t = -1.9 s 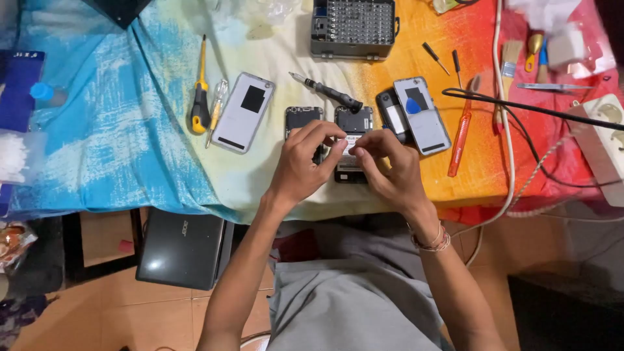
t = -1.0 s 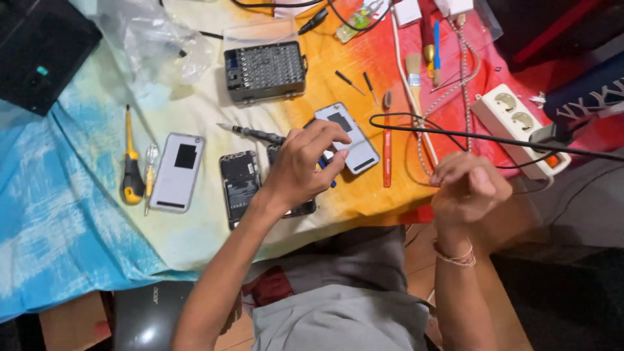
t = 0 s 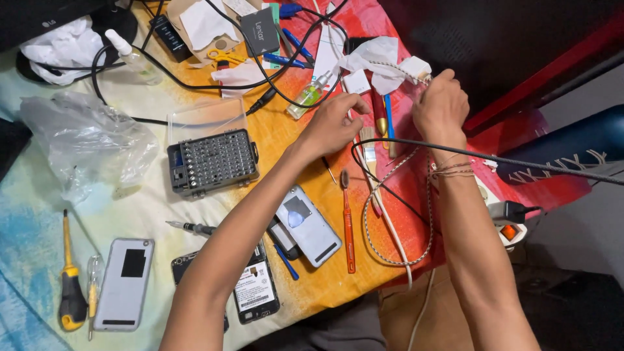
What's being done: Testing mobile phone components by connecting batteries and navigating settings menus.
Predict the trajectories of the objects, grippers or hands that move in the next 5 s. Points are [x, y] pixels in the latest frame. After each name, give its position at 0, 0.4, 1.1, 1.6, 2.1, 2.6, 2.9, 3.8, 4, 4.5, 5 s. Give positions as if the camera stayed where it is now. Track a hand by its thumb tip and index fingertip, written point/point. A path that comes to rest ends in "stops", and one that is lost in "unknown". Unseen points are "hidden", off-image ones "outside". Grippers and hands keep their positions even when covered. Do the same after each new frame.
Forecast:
braided charging cable: [380, 185] [395, 164] [392, 134] [398, 100] [386, 91] [384, 79] [384, 79] [382, 74] [382, 75] [378, 72] [411, 172]
white USB charger adapter: [414, 69] [424, 57] [395, 64] [395, 21] [375, 20] [381, 2] [377, 7] [374, 7] [369, 6] [380, 12] [402, 23]
crumpled white tissue: [375, 60] [401, 82] [415, 103] stops
left hand: [357, 119]/[365, 116] [400, 9]/[406, 41] [383, 55]/[390, 53] [334, 35]/outside [340, 23]/outside [338, 23]/outside [341, 27]/outside [344, 27]/outside [344, 28]/outside [381, 2]/outside [416, 54]/[411, 87]
right hand: [421, 87]/[442, 84] [435, 53]/[439, 52] [389, 50]/[404, 75] [413, 33]/[405, 21] [370, 29]/[391, 36] [384, 13]/[388, 3] [381, 21]/[383, 5] [377, 18]/[376, 10] [371, 18]/[373, 13] [375, 22]/[369, 14] [436, 116]/[429, 106]

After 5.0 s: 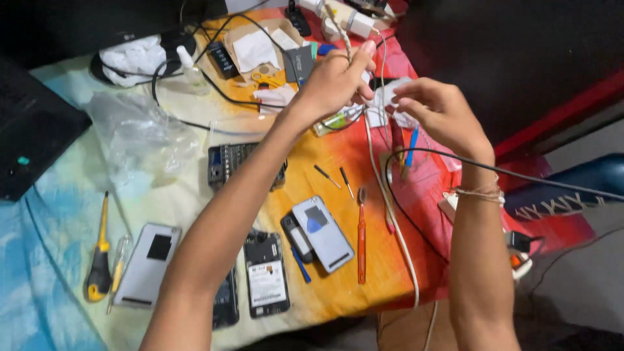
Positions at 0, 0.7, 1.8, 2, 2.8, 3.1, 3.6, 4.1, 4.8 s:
braided charging cable: [367, 98] [397, 182] [405, 244] [392, 250] [360, 221] [360, 222] [382, 260] [360, 292] [285, 349]
left hand: [374, 45]/[376, 76] [400, 182]/[409, 178] [380, 184]/[389, 184] [387, 181]/[396, 177] [370, 180]/[379, 178] [369, 184]/[379, 182] [369, 239]/[378, 240] [389, 321]/[391, 302] outside/[341, 348]
right hand: [400, 102]/[394, 95] [380, 210]/[382, 179] [434, 225]/[418, 217] [412, 237]/[400, 232] [394, 151]/[385, 146] [385, 149]/[383, 149] [397, 173]/[398, 170] [374, 222]/[373, 223] [367, 344]/[349, 338]

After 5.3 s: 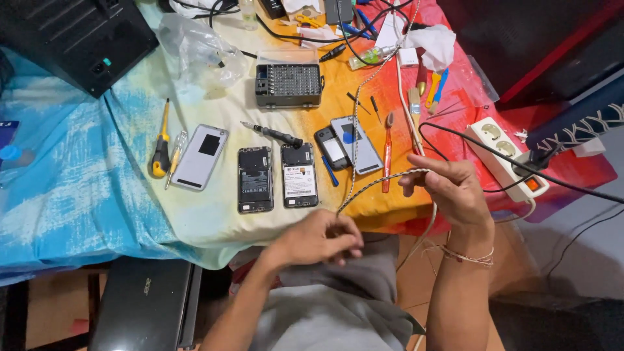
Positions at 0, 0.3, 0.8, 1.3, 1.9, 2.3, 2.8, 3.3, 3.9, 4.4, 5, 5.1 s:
braided charging cable: [349, 195] [344, 167] [386, 194] [410, 210] [394, 242] [390, 233] [385, 225] [389, 229] [386, 226] [383, 221] [375, 222] [375, 222]
left hand: [357, 242]/[362, 246] [317, 186]/[317, 203] [375, 183]/[362, 180] [415, 205]/[410, 196] [348, 201]/[357, 197] [314, 194]/[324, 199] [304, 208]/[311, 205] [308, 212]/[316, 203] [286, 179]/[289, 172] [300, 153]/[297, 144] [291, 149]/[293, 145] [291, 150]/[293, 144]
right hand: [428, 178]/[411, 157] [427, 174]/[413, 155] [448, 146]/[427, 161] [431, 149]/[421, 176] [363, 179]/[359, 214] [314, 200]/[313, 226] [306, 220]/[303, 232] [306, 225]/[307, 225] [300, 225]/[298, 244] [306, 219]/[298, 236] [304, 224]/[302, 240] [306, 223]/[304, 240]

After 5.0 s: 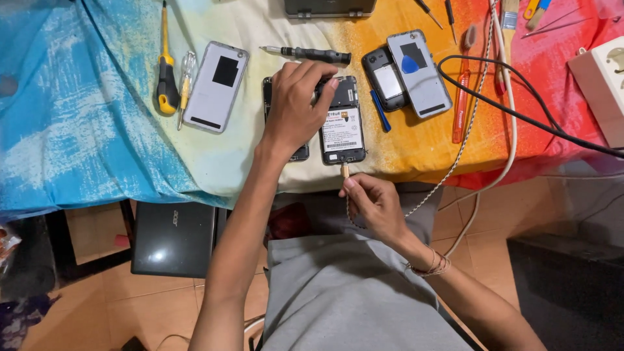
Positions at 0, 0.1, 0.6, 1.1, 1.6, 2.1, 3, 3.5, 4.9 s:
black smartphone with white battery: [341, 121] [342, 120] [349, 125] [351, 125] [351, 126] [351, 126] [346, 128] [343, 130] [353, 109]
braided charging cable: [439, 185] [439, 185] [444, 180] [475, 194] [486, 198] [493, 201] [494, 200] [492, 192] [490, 185]
left hand: [334, 82]/[336, 75] [334, 83]/[336, 74] [339, 88]/[337, 79] [344, 96]/[340, 81] [345, 97]/[340, 83] [346, 99]/[341, 83] [343, 96]/[339, 87] [342, 89]/[340, 84] [330, 61]/[343, 44]
right hand: [347, 181]/[342, 198] [349, 180]/[346, 199] [357, 177]/[346, 195] [366, 183]/[370, 196] [364, 183]/[373, 195] [368, 184]/[374, 192] [362, 182]/[366, 186] [358, 185]/[365, 184] [386, 157]/[372, 174]

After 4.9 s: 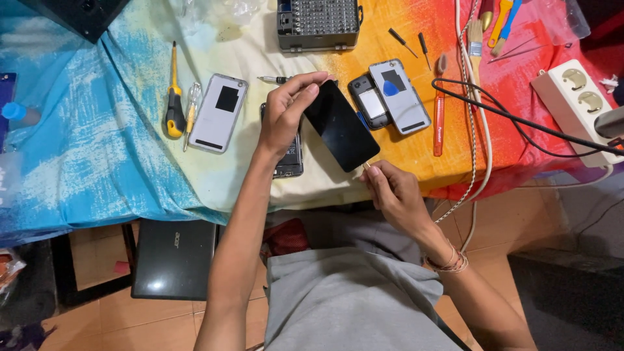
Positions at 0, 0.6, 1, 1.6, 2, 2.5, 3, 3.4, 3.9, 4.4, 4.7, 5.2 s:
black smartphone with white battery: [340, 126] [337, 131] [342, 131] [344, 134] [344, 117] [346, 92] [334, 119] [335, 132] [338, 137] stops
braided charging cable: [468, 190] [468, 189] [469, 188] [468, 188] [468, 184] [470, 165] [464, 156] stops
left hand: [317, 85]/[328, 71] [306, 83]/[325, 72] [343, 127]/[337, 73] [338, 115]/[334, 70] [299, 97]/[374, 102] [312, 57]/[369, 64] [310, 86]/[354, 92] [310, 103]/[312, 100] [309, 107]/[313, 103] [315, 100]/[322, 93] [311, 110]/[315, 103] [313, 96]/[318, 89]
right hand: [372, 168]/[361, 184] [367, 176]/[357, 195] [367, 175]/[359, 195] [365, 179]/[358, 195] [365, 168]/[350, 175] [403, 83]/[390, 91] [385, 74]/[385, 58] [352, 144]/[351, 124] [360, 140]/[361, 112] [352, 140]/[361, 101] [355, 140]/[353, 108] [364, 148]/[359, 128]

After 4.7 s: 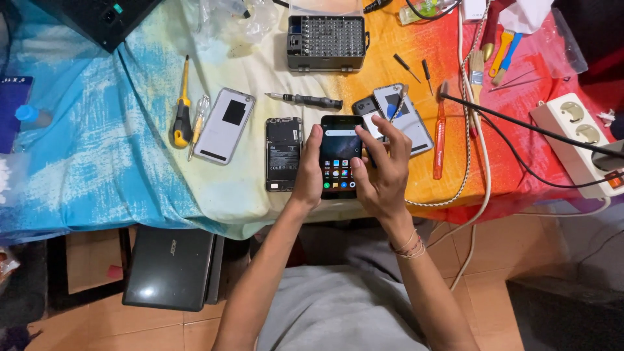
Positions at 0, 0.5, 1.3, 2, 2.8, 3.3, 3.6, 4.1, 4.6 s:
black smartphone with white battery: [340, 157] [340, 157] [341, 157] [345, 138] [353, 145] [351, 147] [352, 148] [349, 147] [348, 144]
left hand: [316, 129]/[320, 122] [319, 116]/[324, 109] [317, 122]/[324, 114] [318, 113]/[354, 102] [328, 140]/[339, 139] [327, 138]/[339, 139] [329, 139]/[339, 140] [325, 139]/[336, 140] [322, 136]/[329, 130]
right hand: [357, 160]/[357, 129] [366, 168]/[361, 149] [374, 147]/[365, 130] [375, 140]/[355, 137] [390, 120]/[347, 127] [386, 123]/[344, 127] [376, 122]/[351, 125] [386, 127]/[344, 134] [382, 144]/[347, 134]

